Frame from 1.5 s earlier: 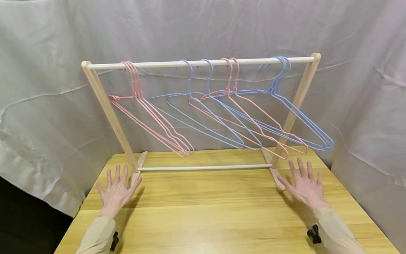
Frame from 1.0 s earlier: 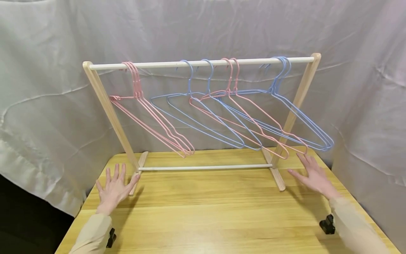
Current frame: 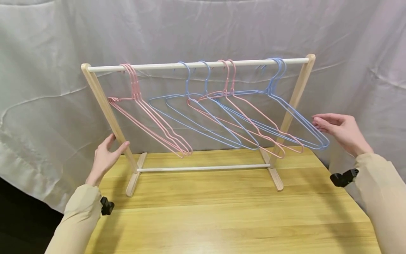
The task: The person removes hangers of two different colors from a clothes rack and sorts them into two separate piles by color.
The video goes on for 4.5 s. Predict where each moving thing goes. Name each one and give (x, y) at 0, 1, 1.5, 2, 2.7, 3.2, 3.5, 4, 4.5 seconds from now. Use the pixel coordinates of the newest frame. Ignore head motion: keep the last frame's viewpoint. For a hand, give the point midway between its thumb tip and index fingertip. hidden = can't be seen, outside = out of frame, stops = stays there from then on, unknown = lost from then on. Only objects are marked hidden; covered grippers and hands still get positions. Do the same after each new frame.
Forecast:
blue wire hanger: (276, 117) (277, 117) (283, 116) (287, 112) (299, 108) (313, 107) (323, 109) (335, 120) (344, 132)
right hand: (315, 120) (299, 115) (301, 114) (306, 113) (324, 114) (338, 117) (348, 124) (360, 141) (367, 158)

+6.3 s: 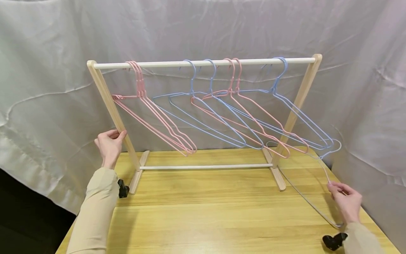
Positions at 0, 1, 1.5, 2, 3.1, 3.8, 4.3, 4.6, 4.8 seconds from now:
blue wire hanger: (310, 178) (309, 184) (308, 187) stops
blue wire hanger: (280, 116) (280, 116) (280, 116) (279, 118) (288, 115) (308, 105) (324, 115) (341, 124) (349, 125)
right hand: (328, 184) (329, 191) (343, 149) (308, 119) (318, 118) (344, 109) (357, 130) (370, 147) (376, 151)

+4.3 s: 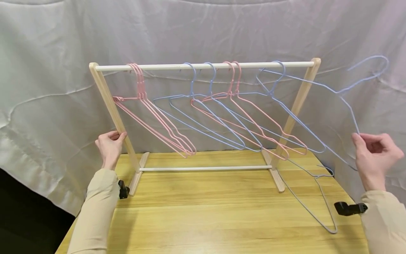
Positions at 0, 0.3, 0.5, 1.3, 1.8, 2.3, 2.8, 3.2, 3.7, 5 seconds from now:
blue wire hanger: (323, 118) (340, 127) (348, 128) (360, 134) (334, 155) (319, 174) (312, 182) (309, 183) (308, 184) (309, 188)
right hand: (356, 133) (369, 150) (375, 154) (381, 167) (359, 178) (342, 190) (333, 195) (330, 197) (329, 196) (304, 125)

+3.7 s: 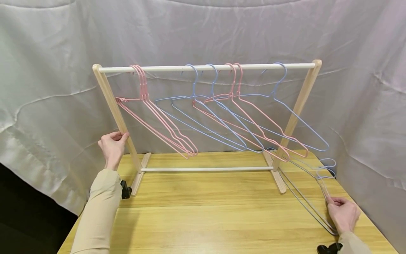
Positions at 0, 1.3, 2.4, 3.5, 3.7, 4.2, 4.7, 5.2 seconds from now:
blue wire hanger: (277, 121) (274, 122) (275, 117) (281, 118) (283, 119) (288, 127) (301, 135) (325, 143)
right hand: (331, 198) (305, 126) (305, 124) (310, 127) (311, 129) (319, 139) (332, 152) (350, 167)

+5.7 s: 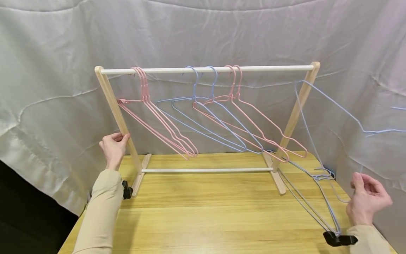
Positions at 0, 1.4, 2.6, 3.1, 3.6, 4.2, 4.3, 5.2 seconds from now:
blue wire hanger: (337, 146) (317, 179) (313, 187) stops
right hand: (359, 173) (340, 194) (333, 191) (315, 151) (290, 130) (279, 133) (279, 133) (283, 133)

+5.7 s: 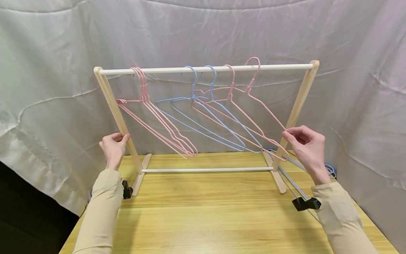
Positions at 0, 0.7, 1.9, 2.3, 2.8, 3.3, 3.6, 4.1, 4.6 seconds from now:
pink wire hanger: (252, 119) (259, 117) (243, 157) (227, 171) (209, 185) (199, 193) (193, 200) (187, 213) (190, 211)
right hand: (286, 134) (293, 138) (277, 172) (262, 182) (246, 191) (237, 198) (234, 205) (229, 210) (229, 213)

